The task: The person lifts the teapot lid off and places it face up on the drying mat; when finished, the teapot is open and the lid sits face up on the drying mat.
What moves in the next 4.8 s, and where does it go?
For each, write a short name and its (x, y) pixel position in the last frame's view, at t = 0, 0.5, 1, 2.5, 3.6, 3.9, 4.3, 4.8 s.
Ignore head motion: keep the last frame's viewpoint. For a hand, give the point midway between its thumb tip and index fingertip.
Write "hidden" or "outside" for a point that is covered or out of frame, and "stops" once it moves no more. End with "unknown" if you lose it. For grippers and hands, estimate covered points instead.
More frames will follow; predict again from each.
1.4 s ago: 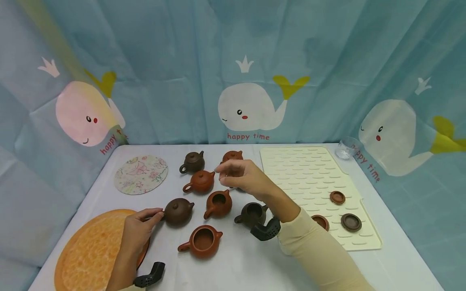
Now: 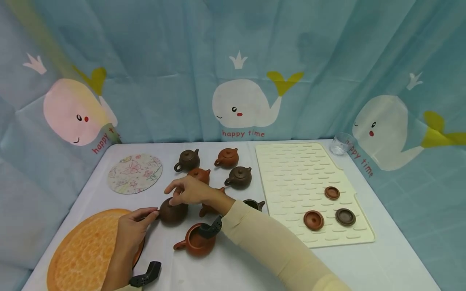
dark brown teapot lid: (171, 205) (171, 203) (171, 205) (217, 179) (281, 171) (298, 168) (309, 171) (306, 181)
right hand: (161, 200) (161, 205) (161, 206) (220, 177) (284, 171) (297, 170) (305, 173) (302, 182)

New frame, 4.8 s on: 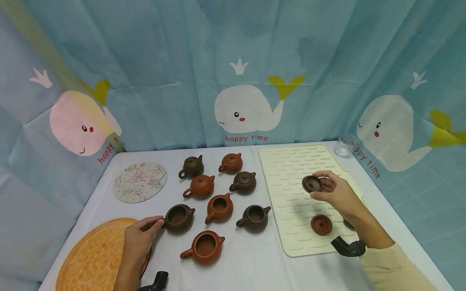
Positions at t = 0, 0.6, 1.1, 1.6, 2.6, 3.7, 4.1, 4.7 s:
dark brown teapot lid: (312, 184) (312, 197) (310, 203) stops
left hand: (156, 219) (157, 219) (156, 220) (157, 219) (151, 211) (196, 181) (215, 174) (225, 171)
right hand: (308, 186) (307, 199) (306, 205) (304, 205) (309, 193) (282, 165) (265, 161) (246, 165)

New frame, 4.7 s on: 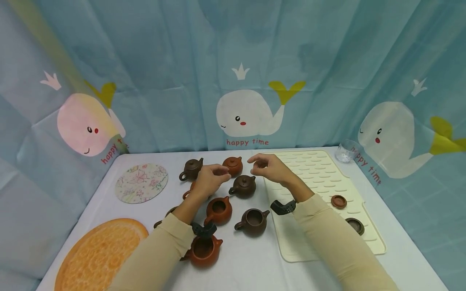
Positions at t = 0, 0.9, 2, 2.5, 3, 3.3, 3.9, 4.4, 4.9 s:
small dark brown teapot lid: (245, 181) (244, 180) (250, 169) (270, 159) (289, 152) (299, 149) (318, 149) (333, 150) (335, 156)
left hand: (225, 173) (230, 188) stops
right hand: (245, 168) (238, 181) (249, 170) (270, 154) (291, 145) (301, 146) (314, 148) (329, 151) (331, 156)

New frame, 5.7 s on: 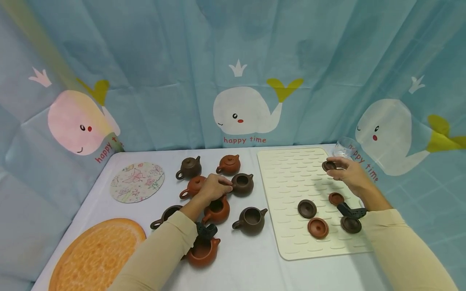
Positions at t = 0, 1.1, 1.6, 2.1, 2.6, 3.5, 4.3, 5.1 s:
small dark brown teapot lid: (329, 167) (327, 182) stops
left hand: (227, 188) (227, 188) (227, 188) (226, 184) (208, 170) (175, 184) (178, 189) (179, 191)
right hand: (324, 166) (322, 183) (322, 186) (325, 180) (325, 166) (267, 154) (205, 168) (190, 179)

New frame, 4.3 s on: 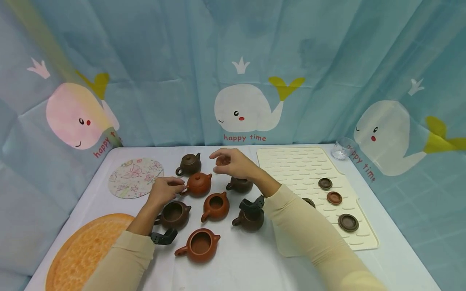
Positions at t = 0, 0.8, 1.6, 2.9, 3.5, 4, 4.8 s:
red clay teapot lid: (199, 179) (199, 179) (197, 180) (199, 168) (212, 161) (236, 155) (267, 149)
right hand: (207, 165) (191, 175) (189, 178) (197, 166) (212, 161) (238, 156) (267, 146)

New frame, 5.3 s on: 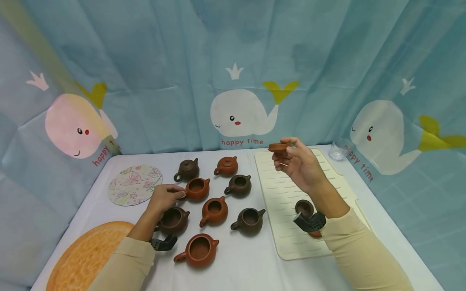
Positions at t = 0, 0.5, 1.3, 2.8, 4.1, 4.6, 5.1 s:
red clay teapot lid: (280, 148) (291, 153) (297, 171) (293, 188) stops
left hand: (178, 193) (179, 193) (179, 193) (178, 193) (176, 179) (191, 165) (203, 161)
right hand: (280, 145) (286, 152) (292, 171) (288, 190) (287, 172) (270, 156) (250, 151)

